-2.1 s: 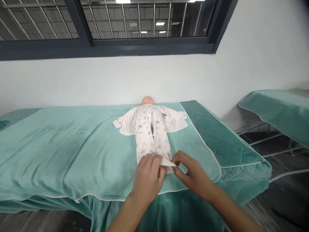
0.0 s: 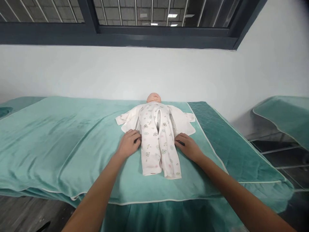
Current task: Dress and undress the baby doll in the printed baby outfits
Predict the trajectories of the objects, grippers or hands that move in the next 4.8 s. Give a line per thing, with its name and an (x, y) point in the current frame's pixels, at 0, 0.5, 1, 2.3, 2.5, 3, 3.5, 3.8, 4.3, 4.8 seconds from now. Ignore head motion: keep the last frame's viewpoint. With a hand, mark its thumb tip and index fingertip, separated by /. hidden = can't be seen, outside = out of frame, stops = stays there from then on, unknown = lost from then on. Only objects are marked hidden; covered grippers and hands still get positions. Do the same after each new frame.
white printed baby shirt: (155, 109) (155, 110) (154, 112) (156, 122) stops
left hand: (137, 138)/(140, 140) (127, 127)/(122, 126) (126, 126)/(124, 129) (154, 101)/(153, 104) (155, 99)/(155, 101) (155, 100)/(155, 101) (156, 100)/(156, 100) (155, 101)/(155, 101) (154, 101)/(156, 103) (151, 102)/(156, 102)
right hand: (176, 141)/(175, 143) (184, 125)/(188, 128) (167, 117)/(167, 120) (157, 103)/(157, 105) (158, 103)/(158, 105) (157, 100)/(155, 101) (155, 104)/(155, 102) (154, 104)/(156, 102) (157, 100)/(157, 105) (158, 98)/(159, 106)

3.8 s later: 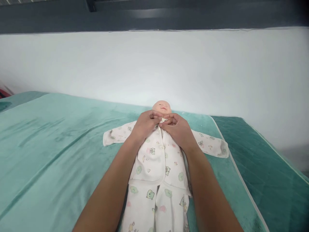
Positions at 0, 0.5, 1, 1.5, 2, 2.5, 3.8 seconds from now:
left hand: (163, 119)/(164, 118) (162, 119)/(164, 121) (156, 119)/(165, 120) (155, 120)/(165, 121) (156, 120)/(162, 121) (159, 121)/(163, 121) (152, 120)/(160, 122)
right hand: (161, 125)/(164, 119) (165, 118)/(166, 127) (168, 116)/(169, 129) (162, 121)/(174, 132) (169, 117)/(164, 125) (167, 118)/(163, 126) (158, 129)/(160, 129)

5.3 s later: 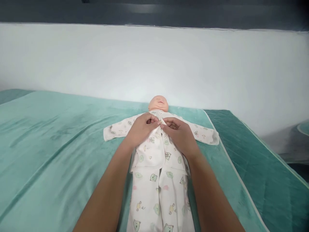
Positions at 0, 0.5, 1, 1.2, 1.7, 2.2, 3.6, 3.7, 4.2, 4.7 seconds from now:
left hand: (161, 122)/(159, 125) (162, 123)/(159, 129) (160, 126)/(159, 127) (160, 125)/(159, 127) (159, 122)/(159, 122) (159, 120)/(159, 127) (162, 131)/(155, 137) (161, 134)/(155, 137) (160, 140)/(158, 138) (162, 140)/(160, 141)
right hand: (161, 125)/(162, 123) (159, 128)/(161, 124) (159, 129)/(161, 123) (158, 130)/(161, 123) (157, 133)/(163, 123) (158, 132)/(163, 124) (168, 136)/(169, 137) (168, 137)/(169, 137) (171, 145)/(177, 146) (163, 136)/(173, 146)

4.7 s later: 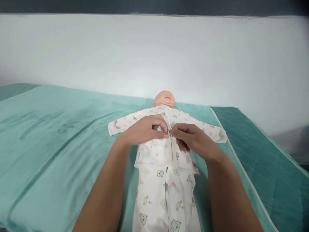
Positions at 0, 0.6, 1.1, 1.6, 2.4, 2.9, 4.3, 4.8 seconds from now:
left hand: (169, 135)/(166, 137) (172, 134)/(168, 135) (173, 134)/(167, 134) (173, 134)/(167, 134) (164, 136)/(165, 133) (166, 136)/(166, 133) (163, 131)/(165, 131) (162, 113)/(167, 110)
right hand: (170, 132)/(180, 142) (170, 131)/(178, 143) (172, 125)/(176, 142) (174, 124)/(174, 134) (170, 127)/(170, 134) (169, 130)/(170, 132) (171, 130)/(170, 133) (182, 117)/(180, 117)

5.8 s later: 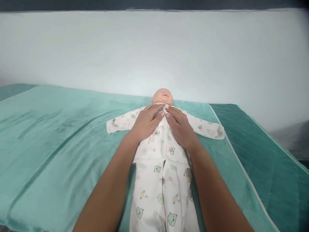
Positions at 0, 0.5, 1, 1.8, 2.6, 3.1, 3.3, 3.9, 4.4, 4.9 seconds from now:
white printed baby shirt: (163, 134) (163, 134) (163, 134) (164, 132) (164, 131) (163, 131) (164, 132) (165, 156) stops
white printed baby pants: (163, 196) (163, 196) (163, 196) (163, 196) (163, 196) (163, 196) (163, 196) (163, 196) (161, 191) (159, 219)
left hand: (163, 113)/(167, 106) (163, 113)/(167, 107) (164, 114)/(166, 106) (113, 133)/(106, 123) (103, 124)/(108, 118) (106, 126)/(109, 118) (106, 125)/(109, 119) (120, 206)/(127, 190) outside outside
right hand: (167, 115)/(163, 110) (168, 112)/(163, 108) (169, 110)/(163, 107) (215, 135)/(218, 128) (224, 133)/(223, 125) (224, 130)/(221, 123) (213, 128)/(210, 121) (196, 228)/(188, 201) outside outside

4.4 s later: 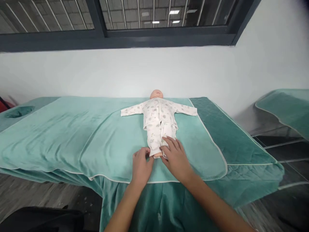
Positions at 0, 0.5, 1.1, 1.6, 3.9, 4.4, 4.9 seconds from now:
bundled white outfit with teal print: hidden hidden hidden hidden hidden (179, 116) (193, 121)
left hand: (152, 156)/(152, 154) (145, 165)/(147, 164) (137, 140)/(136, 138) (148, 112)/(150, 114) unknown
right hand: (163, 154)/(160, 151) (166, 162)/(162, 160) (174, 157)/(175, 157) (168, 111)/(167, 116) (156, 122)/(162, 97) (175, 119)/(173, 110) (192, 124)/(196, 116)

